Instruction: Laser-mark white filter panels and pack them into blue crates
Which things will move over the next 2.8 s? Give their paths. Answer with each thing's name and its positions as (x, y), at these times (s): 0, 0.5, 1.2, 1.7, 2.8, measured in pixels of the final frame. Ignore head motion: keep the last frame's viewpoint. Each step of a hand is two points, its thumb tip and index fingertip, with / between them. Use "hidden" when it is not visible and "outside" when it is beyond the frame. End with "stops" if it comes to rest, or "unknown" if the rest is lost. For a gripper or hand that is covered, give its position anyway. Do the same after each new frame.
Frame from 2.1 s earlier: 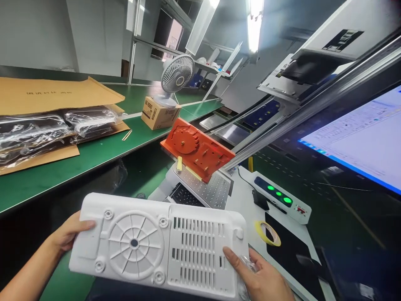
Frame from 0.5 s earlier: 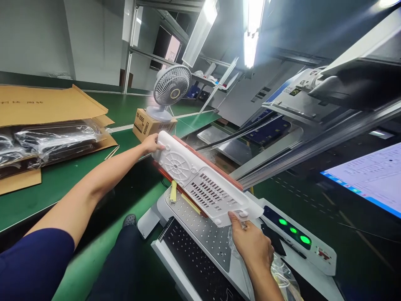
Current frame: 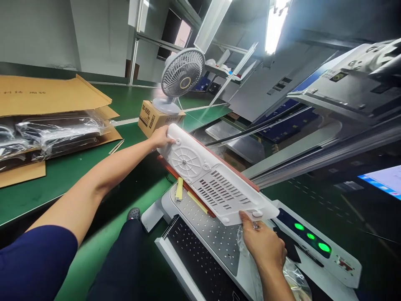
clear plastic bag: (273, 275) (255, 267) (260, 270) (261, 275) hidden
left hand: (174, 143)/(170, 133) (173, 143)/(168, 135) (193, 153)/(195, 138) (192, 152)/(192, 137) outside

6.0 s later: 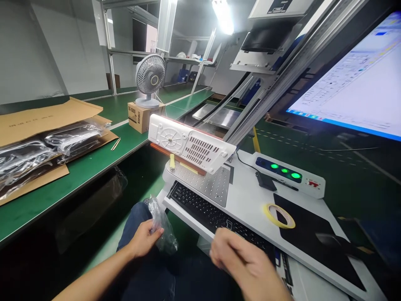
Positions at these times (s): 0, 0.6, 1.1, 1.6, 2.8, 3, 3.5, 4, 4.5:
clear plastic bag: (162, 226) (198, 256) (179, 258) (170, 251) (130, 226) (126, 236) (145, 252) (159, 250) (173, 283)
left hand: (162, 228)/(158, 236) (184, 277)/(178, 244) (148, 241)/(162, 248) (145, 208)/(137, 194) (107, 212)/(103, 199) (105, 208)/(104, 196) (124, 239)/(117, 215) (153, 212)/(147, 202) (152, 228)/(149, 215)
right hand: (215, 237)/(219, 262) (215, 241)/(210, 251) (204, 231)/(205, 214) (231, 259)/(203, 228) (157, 227)/(163, 218) (144, 232)/(145, 229) (171, 226)/(175, 228) (156, 253)/(168, 226) (160, 246)/(166, 259)

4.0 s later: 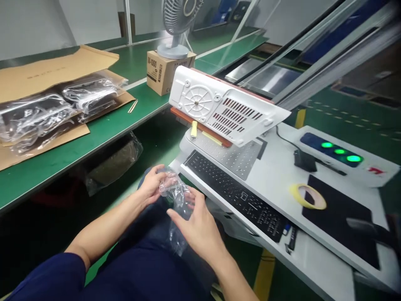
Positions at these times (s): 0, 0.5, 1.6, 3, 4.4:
white vented filter panel: (221, 106) (221, 106) (221, 106) (226, 103) (235, 168)
clear plastic bag: (176, 205) (189, 230) (212, 197) (234, 181) (251, 229)
left hand: (172, 175)/(166, 165) (172, 187)/(168, 176) (176, 140)/(174, 138) (189, 91)/(179, 86) (147, 116)/(134, 101)
right hand: (175, 207)/(186, 188) (178, 203)/(182, 212) (240, 151)/(237, 162) (250, 136)/(250, 147) (301, 222)/(278, 198)

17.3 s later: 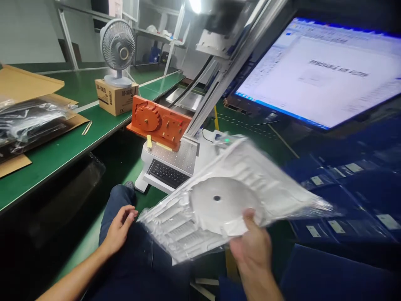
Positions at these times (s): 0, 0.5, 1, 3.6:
white vented filter panel: (219, 203) (237, 201) (226, 197) (207, 144)
clear plastic bag: (219, 203) (236, 199) (233, 195) (178, 240)
left hand: (135, 215)/(136, 210) (165, 201)/(162, 200) (164, 203)/(168, 197) (92, 180)/(90, 170)

